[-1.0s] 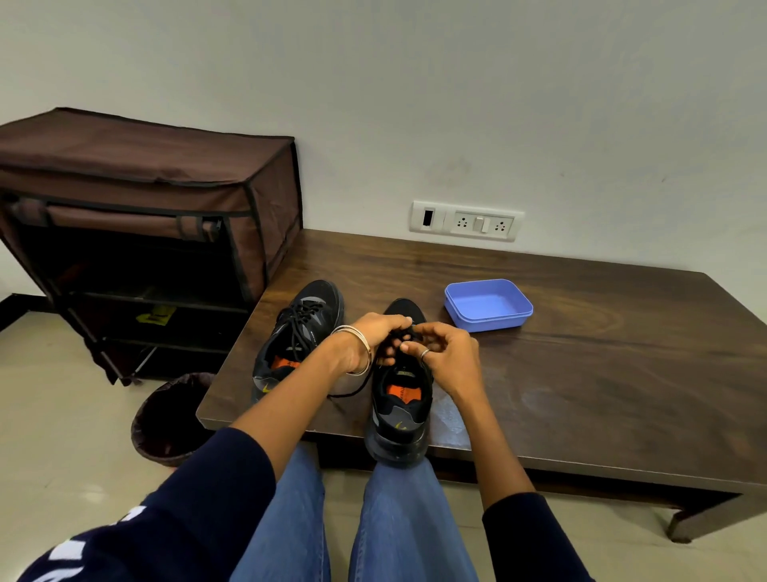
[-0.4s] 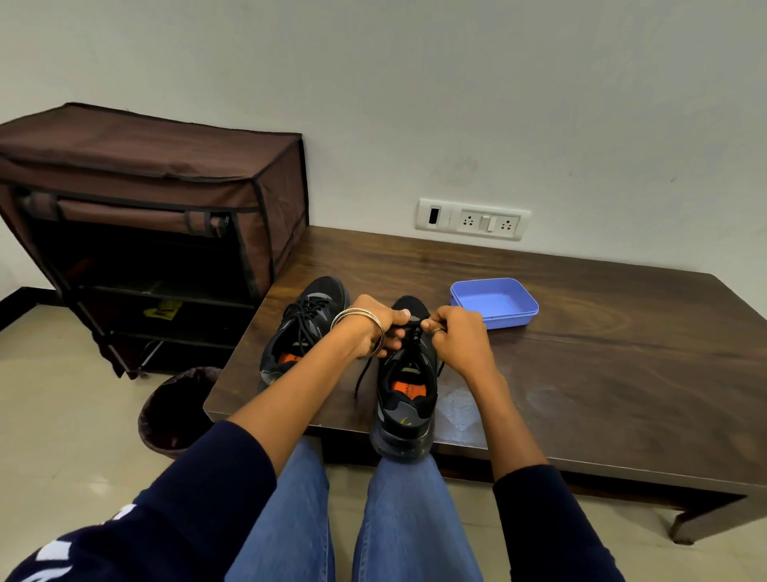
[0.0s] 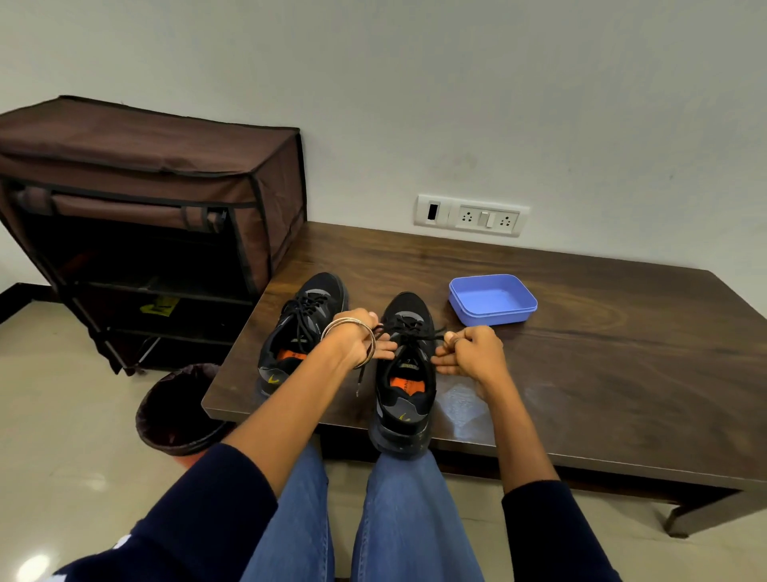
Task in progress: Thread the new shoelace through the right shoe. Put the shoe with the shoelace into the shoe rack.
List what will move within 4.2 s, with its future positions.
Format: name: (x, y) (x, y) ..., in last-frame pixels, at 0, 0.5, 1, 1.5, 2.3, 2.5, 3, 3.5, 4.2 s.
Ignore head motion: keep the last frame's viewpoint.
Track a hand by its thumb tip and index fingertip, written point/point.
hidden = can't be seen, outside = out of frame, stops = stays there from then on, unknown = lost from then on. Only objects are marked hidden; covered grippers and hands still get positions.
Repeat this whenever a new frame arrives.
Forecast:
black sneaker (right shoe): (405, 373) (404, 375) (403, 376) (386, 326) (391, 292) (390, 289) (368, 277) (180, 287) (195, 275)
black sneaker (left shoe): (302, 331) (302, 331) (302, 346) (330, 320) (337, 277) (336, 271) (307, 262) (96, 248) (131, 261)
black shoelace: (409, 335) (409, 343) (405, 345) (389, 298) (390, 284) (391, 285) (370, 271) (194, 269) (202, 261)
left hand: (374, 325)/(385, 332) (366, 331)/(376, 343) (325, 398)/(295, 355) (348, 351)/(343, 321) (347, 346)/(336, 328) (335, 337)/(331, 324) (299, 314)/(307, 307) (68, 307)/(99, 308) (129, 288)/(147, 276)
right hand: (450, 338)/(445, 347) (461, 363)/(458, 368) (359, 419)/(391, 404) (363, 352)/(379, 341) (377, 352)/(386, 323) (380, 349)/(387, 319) (351, 320)/(358, 307) (120, 330)/(157, 322) (171, 300)/(189, 280)

